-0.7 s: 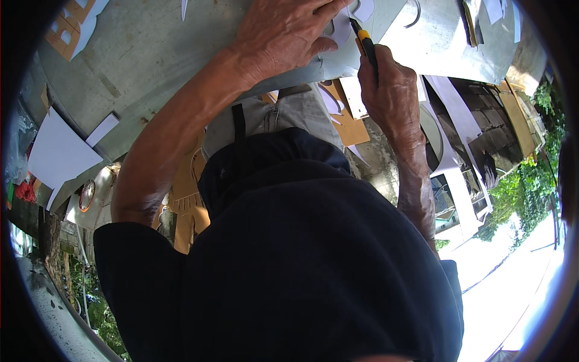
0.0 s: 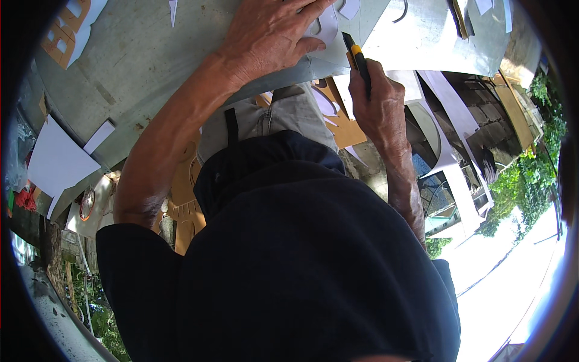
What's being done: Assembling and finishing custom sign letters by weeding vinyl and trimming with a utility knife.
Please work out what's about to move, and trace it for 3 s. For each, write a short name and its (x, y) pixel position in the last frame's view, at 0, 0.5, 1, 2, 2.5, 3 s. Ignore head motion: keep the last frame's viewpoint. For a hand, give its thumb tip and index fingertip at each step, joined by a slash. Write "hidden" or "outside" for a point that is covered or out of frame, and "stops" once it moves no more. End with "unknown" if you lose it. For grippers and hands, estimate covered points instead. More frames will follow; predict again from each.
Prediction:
yellow and black utility knife: (358, 61) (356, 46) (357, 43) (353, 53) (364, 62) (393, 38)
right hand: (354, 72)/(359, 69) (351, 61)/(361, 64) (353, 58)/(364, 64) (346, 67)/(358, 73) (356, 75)/(364, 78) (380, 39)/(384, 39)

